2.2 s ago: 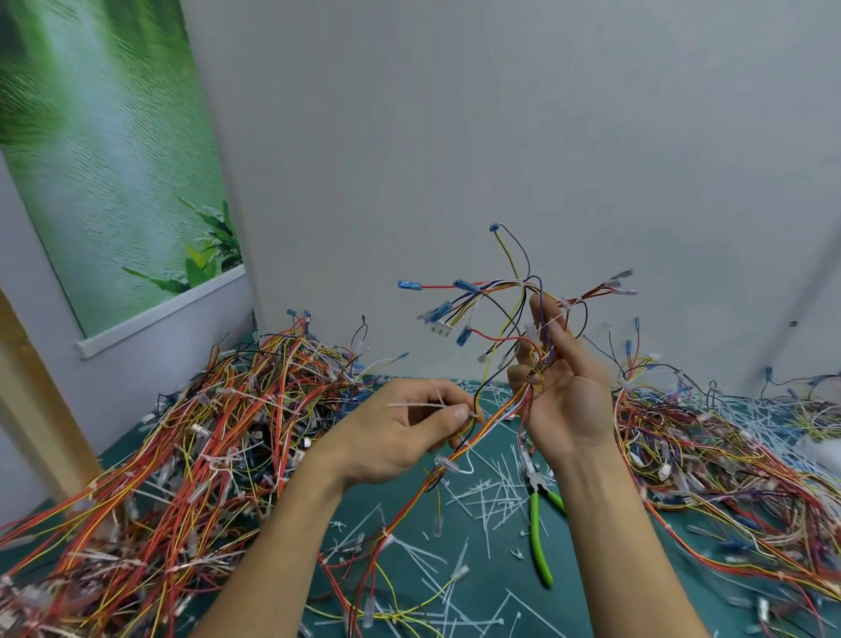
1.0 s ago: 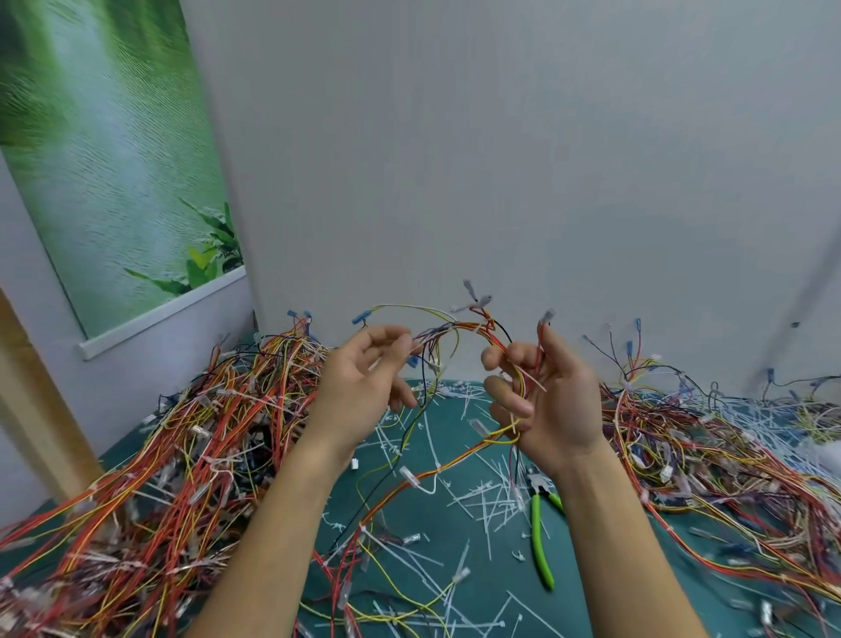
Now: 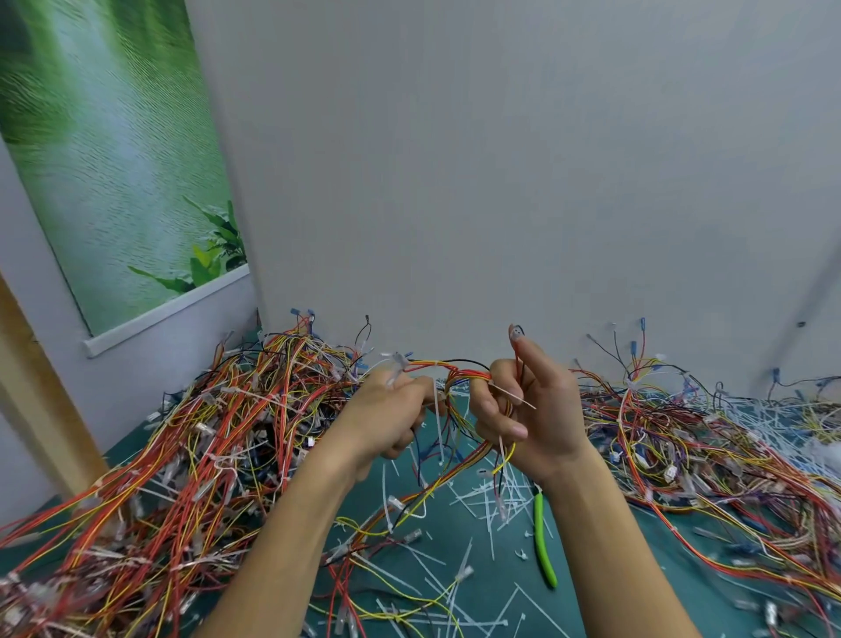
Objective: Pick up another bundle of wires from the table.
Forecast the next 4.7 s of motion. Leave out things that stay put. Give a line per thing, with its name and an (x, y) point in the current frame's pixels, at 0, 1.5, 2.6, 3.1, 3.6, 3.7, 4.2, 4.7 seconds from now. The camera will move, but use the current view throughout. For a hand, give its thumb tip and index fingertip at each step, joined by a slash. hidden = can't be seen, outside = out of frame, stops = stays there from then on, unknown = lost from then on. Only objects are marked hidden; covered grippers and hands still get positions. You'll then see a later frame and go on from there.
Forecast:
multicolored wire bundle with zip ties: (470, 454) (425, 387) (474, 456) (470, 412) (457, 408) (458, 413) (478, 393) (431, 360)
left hand: (432, 391)/(439, 399) (351, 313)/(328, 357) (428, 352)/(429, 352) (411, 343)/(407, 317) (401, 341)/(403, 321) (405, 343)/(408, 323) (388, 322)/(397, 307) (309, 325)/(325, 319)
right hand: (512, 333)/(517, 403) (398, 489)/(406, 480) (530, 337)/(524, 309) (545, 350)/(521, 347) (527, 338)/(528, 315) (541, 327)/(526, 319) (565, 316)/(526, 315) (551, 349)/(552, 332)

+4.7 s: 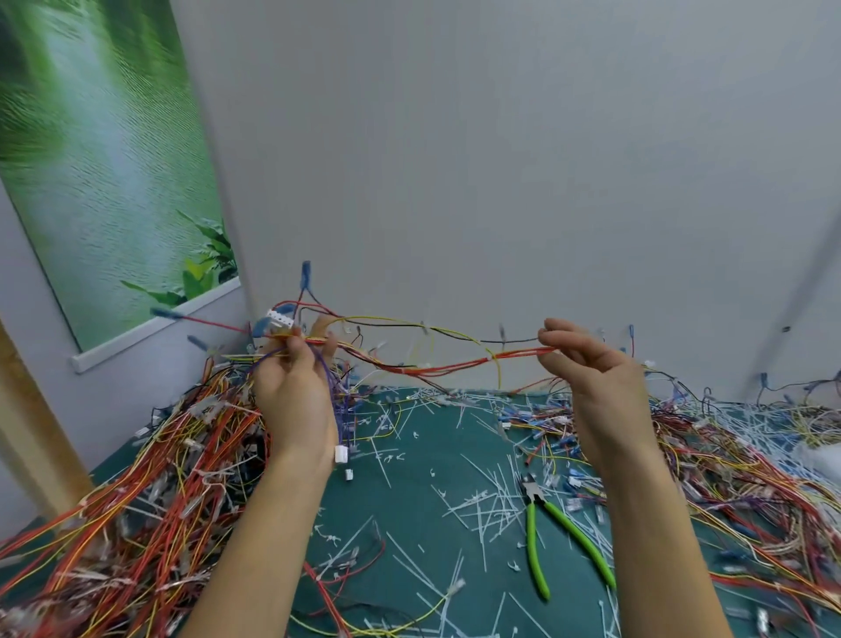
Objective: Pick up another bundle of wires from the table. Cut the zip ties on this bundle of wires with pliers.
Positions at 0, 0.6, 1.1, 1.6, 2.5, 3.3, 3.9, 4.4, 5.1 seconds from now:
multicolored wire bundle with zip ties: (420, 371) (436, 367) (436, 446) (396, 469) (383, 494) (352, 543) (421, 520) (414, 522) outside
green-handled cutting pliers: (544, 517) (544, 517) (544, 517) (544, 517) (544, 517) (544, 517) (544, 517) (544, 517) (559, 543)
left hand: (298, 338)/(314, 332) (316, 354)/(323, 340) unknown
right hand: (539, 358)/(539, 342) (564, 353)/(562, 346) (511, 388)/(503, 380) (487, 529)/(471, 430) (485, 437)/(503, 408) (402, 452)/(415, 406) (440, 368)/(454, 393) (442, 404)/(435, 424) (515, 540)/(549, 500)

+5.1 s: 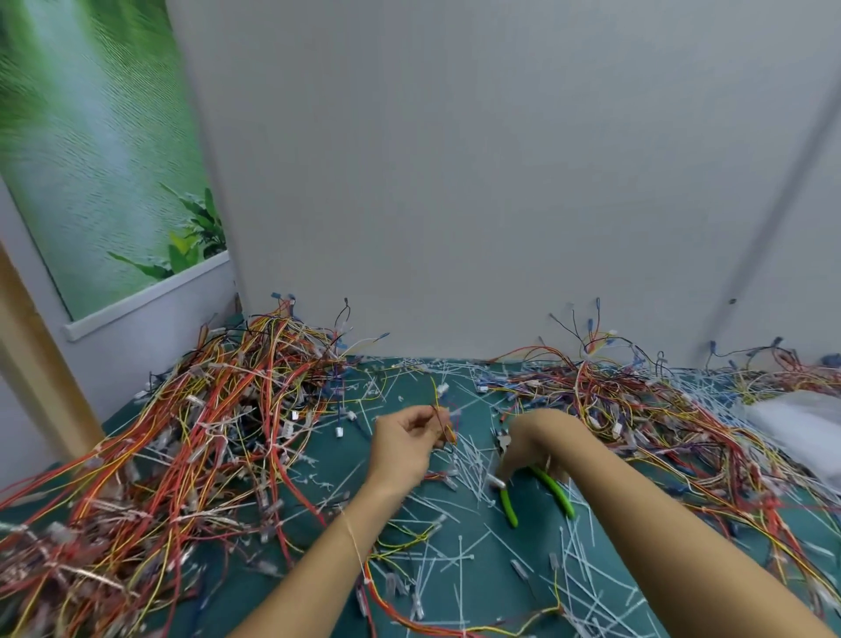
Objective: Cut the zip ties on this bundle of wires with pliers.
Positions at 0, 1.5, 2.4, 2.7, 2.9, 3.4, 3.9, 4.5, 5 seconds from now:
multicolored wire bundle with zip ties: (365, 566) (371, 537) (372, 538) (372, 540) (371, 543) (367, 571) (365, 578) stops
green-handled cutting pliers: (524, 474) (436, 457) (438, 459) (439, 458) (440, 456) (441, 462) (443, 464) (443, 468) (442, 461)
left hand: (445, 415)/(449, 420) (386, 413)/(389, 420) (390, 415)/(393, 422) (398, 418)/(404, 422) (400, 419)/(403, 422) (408, 422)/(412, 425) (412, 428)/(414, 430) stops
right hand: (489, 481)/(520, 451) (441, 474)/(428, 448) (443, 478)/(432, 456) (439, 472)/(430, 454) (444, 469)/(429, 455) (448, 466)/(421, 474) (441, 458)/(446, 496) (447, 461)/(435, 500) (442, 462)/(452, 501)

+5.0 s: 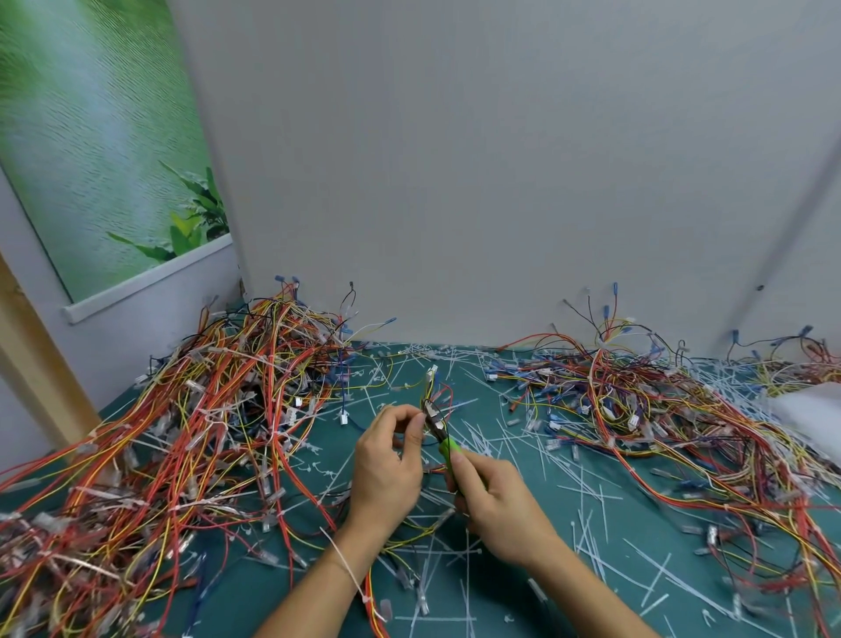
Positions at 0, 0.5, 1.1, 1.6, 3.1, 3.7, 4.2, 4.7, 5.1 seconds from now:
multicolored wire bundle with zip ties: (369, 572) (371, 572) (370, 563) (371, 562) (373, 560) (376, 551) (383, 559) (380, 557) (380, 550)
right hand: (450, 452)/(460, 493) (451, 454)/(461, 488) (450, 457)/(453, 488) (449, 456)/(441, 479) (452, 456)/(451, 487) (453, 457)/(441, 471) (452, 457)/(441, 465) (449, 461)/(447, 482) (451, 460)/(451, 487)

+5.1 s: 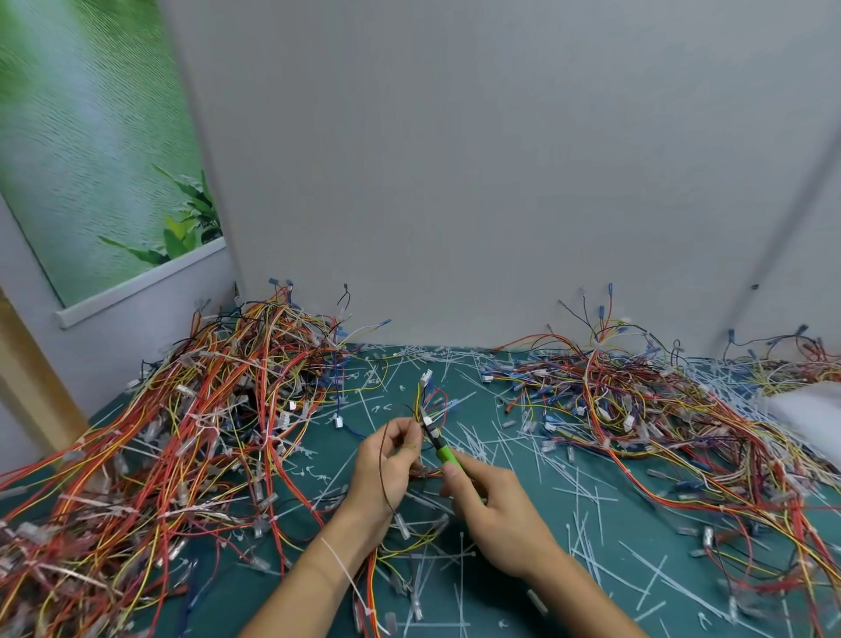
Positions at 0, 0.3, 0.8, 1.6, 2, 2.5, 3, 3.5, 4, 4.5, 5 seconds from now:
left hand: (416, 428)/(427, 433) (417, 423)/(421, 438) (417, 418)/(419, 420) stops

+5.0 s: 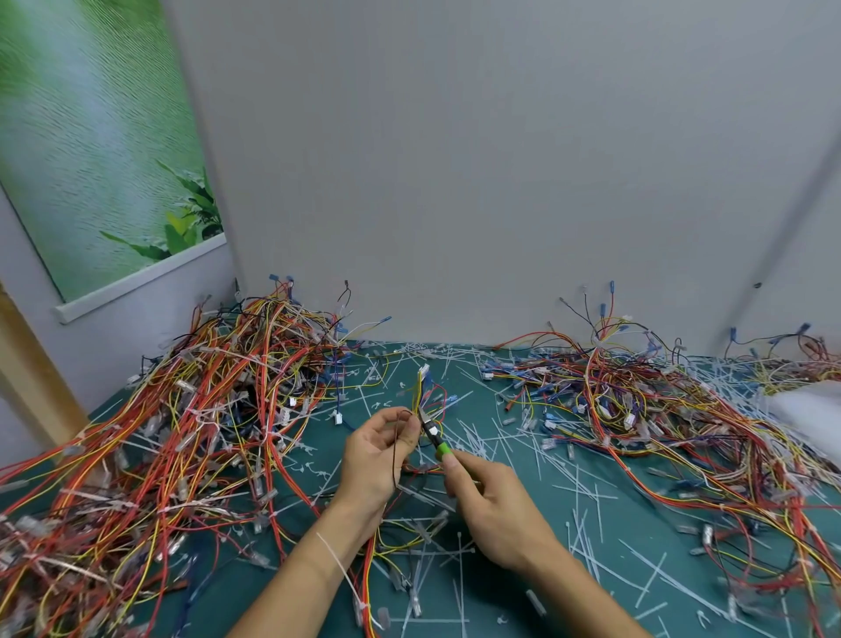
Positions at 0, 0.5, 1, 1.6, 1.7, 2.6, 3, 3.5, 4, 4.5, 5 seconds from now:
right hand: (443, 457)/(449, 492) (439, 460)/(433, 477) (440, 458)/(437, 487) (440, 459)/(446, 492) (442, 458)/(451, 494) (443, 460)/(444, 485) (443, 457)/(442, 492) (445, 460)/(435, 480) (450, 456)/(437, 458) (446, 460)/(432, 468) (443, 465)/(450, 495)

